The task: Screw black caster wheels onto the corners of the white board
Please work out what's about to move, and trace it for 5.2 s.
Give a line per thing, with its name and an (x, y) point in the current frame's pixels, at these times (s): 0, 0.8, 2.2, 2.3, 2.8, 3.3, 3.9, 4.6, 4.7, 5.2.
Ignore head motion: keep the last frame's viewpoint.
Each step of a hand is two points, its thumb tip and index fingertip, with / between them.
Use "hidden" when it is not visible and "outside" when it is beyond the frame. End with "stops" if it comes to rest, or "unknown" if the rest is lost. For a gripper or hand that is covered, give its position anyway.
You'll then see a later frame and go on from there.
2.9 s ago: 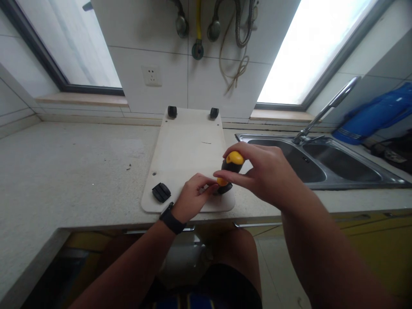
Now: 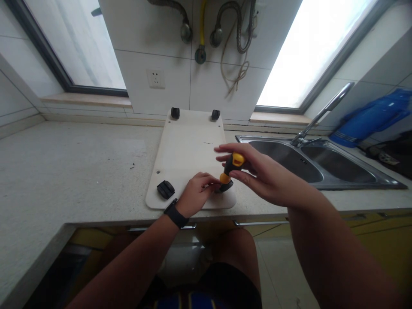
right hand: (230, 173)/(221, 150) (229, 176)/(221, 154) (220, 168)/(229, 152) (223, 172)/(223, 148) (220, 169)/(227, 152) (233, 177)/(223, 151) (224, 156)/(229, 160) (220, 167)/(230, 154) (221, 167)/(230, 150) (224, 176)/(230, 162)

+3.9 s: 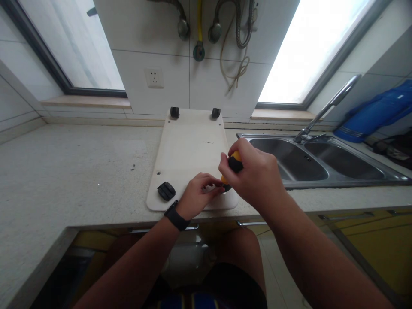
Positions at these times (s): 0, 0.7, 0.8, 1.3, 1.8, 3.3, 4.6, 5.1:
yellow and black screwdriver: (231, 167) (232, 165) (231, 166) (236, 170) (235, 173) (271, 171) (266, 178) (261, 177)
left hand: (223, 187)/(223, 185) (220, 185)/(224, 185) (220, 185)/(224, 186) (221, 186)/(225, 186) (221, 186)/(225, 187) (215, 185)/(224, 178) (211, 184)/(220, 178) (211, 183)/(220, 178)
right hand: (225, 157)/(230, 160) (221, 168)/(231, 155) (222, 168)/(231, 150) (226, 177)/(232, 163) (238, 179)/(226, 156) (270, 180)/(287, 143) (266, 186)/(277, 161) (254, 182)/(264, 165)

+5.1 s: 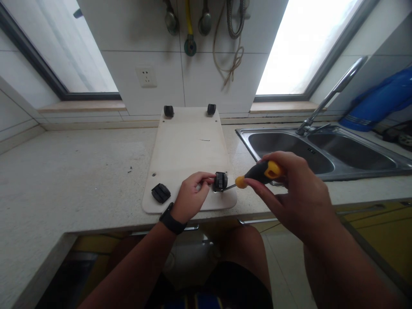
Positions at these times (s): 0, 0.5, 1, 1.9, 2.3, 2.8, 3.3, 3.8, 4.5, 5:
yellow and black screwdriver: (255, 174) (257, 182) (251, 176) (255, 184) (258, 186) (262, 189) (249, 174) (238, 167) (237, 167) (248, 181)
left hand: (206, 183)/(216, 177) (206, 183)/(216, 177) (207, 185)/(219, 177) (211, 189)/(221, 181) (214, 190)/(226, 173) (215, 192)/(218, 181) (212, 192)/(218, 179) (210, 191)/(218, 178) (208, 191)/(218, 178) (205, 188)/(222, 169)
right hand: (247, 180)/(257, 161) (244, 179)/(264, 172) (245, 183)/(254, 169) (261, 197)/(246, 181) (267, 198)/(251, 183) (271, 202)/(256, 184) (240, 174)/(250, 168) (234, 168)/(234, 154) (226, 169)/(242, 161) (244, 187)/(253, 177)

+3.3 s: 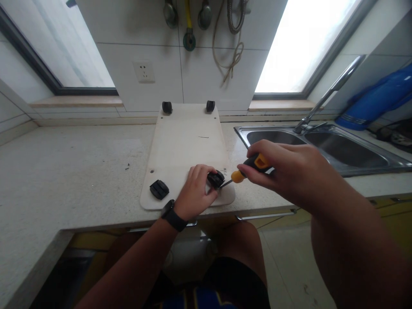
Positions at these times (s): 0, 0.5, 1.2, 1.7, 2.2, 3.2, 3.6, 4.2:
yellow and black screwdriver: (248, 169) (237, 163) (236, 163) (248, 176) (239, 177) (230, 169) (226, 171) (226, 165)
left hand: (211, 189)/(216, 175) (209, 188)/(217, 175) (207, 187)/(216, 174) (203, 185)/(221, 166) (205, 184)/(218, 168) (206, 187)/(218, 182) (206, 187)/(217, 183) (205, 185)/(216, 177)
right hand: (239, 169)/(249, 164) (233, 163)/(233, 149) (226, 165)/(241, 156) (244, 182)/(252, 172) (228, 182)/(242, 175) (215, 165)/(236, 162) (228, 180)/(218, 168) (218, 167)/(224, 150)

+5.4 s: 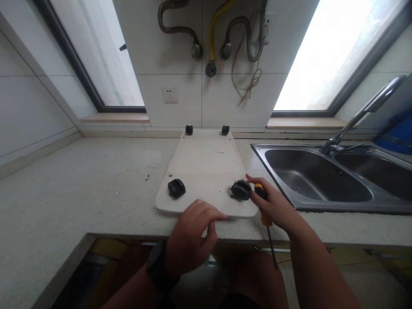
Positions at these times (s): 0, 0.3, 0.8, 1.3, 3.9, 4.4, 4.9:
yellow and black screwdriver: (265, 215) (265, 218) (250, 220) (255, 215) hidden hidden (279, 235)
white board with casters: (207, 169) (206, 170) (198, 174) (193, 173) (220, 173) stops
black caster wheel: (240, 190) (239, 189) (216, 202) (179, 200) (163, 181) stops
small metal screw: hidden hidden hidden hidden (150, 178) (150, 177) (147, 217)
left hand: (211, 221)/(226, 219) (186, 217)/(199, 211) (166, 205)/(175, 198) (148, 193)/(139, 186) (147, 179)/(150, 177) (150, 177)/(152, 179) (145, 216)/(146, 220)
right hand: (248, 192)/(246, 183) (248, 192)/(245, 185) (236, 214)/(229, 196) (245, 190)/(247, 187) unknown

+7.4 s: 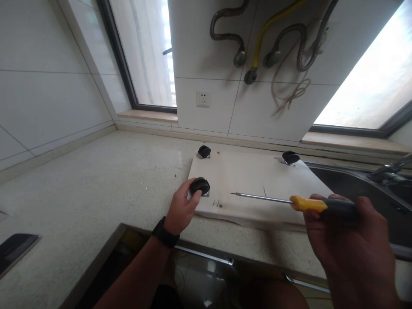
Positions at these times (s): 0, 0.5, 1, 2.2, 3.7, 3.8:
yellow and black screwdriver: (308, 205) (281, 177) (224, 157) (195, 155) stops
black caster wheel: (200, 186) (194, 200) (182, 198) (182, 195) (186, 201) (186, 201)
small metal screw: (234, 194) (217, 202) (191, 189) (188, 188) hidden hidden
left hand: (200, 190)/(200, 180) (191, 206)/(195, 194) (180, 205)/(184, 192) (178, 201)/(182, 183) (197, 179)/(201, 180) (196, 178)/(201, 181)
right hand: (352, 196)/(337, 198) (313, 144)/(307, 155) (230, 125)/(233, 138) (191, 147)/(180, 134) (197, 147)/(179, 130) (197, 148)/(178, 132)

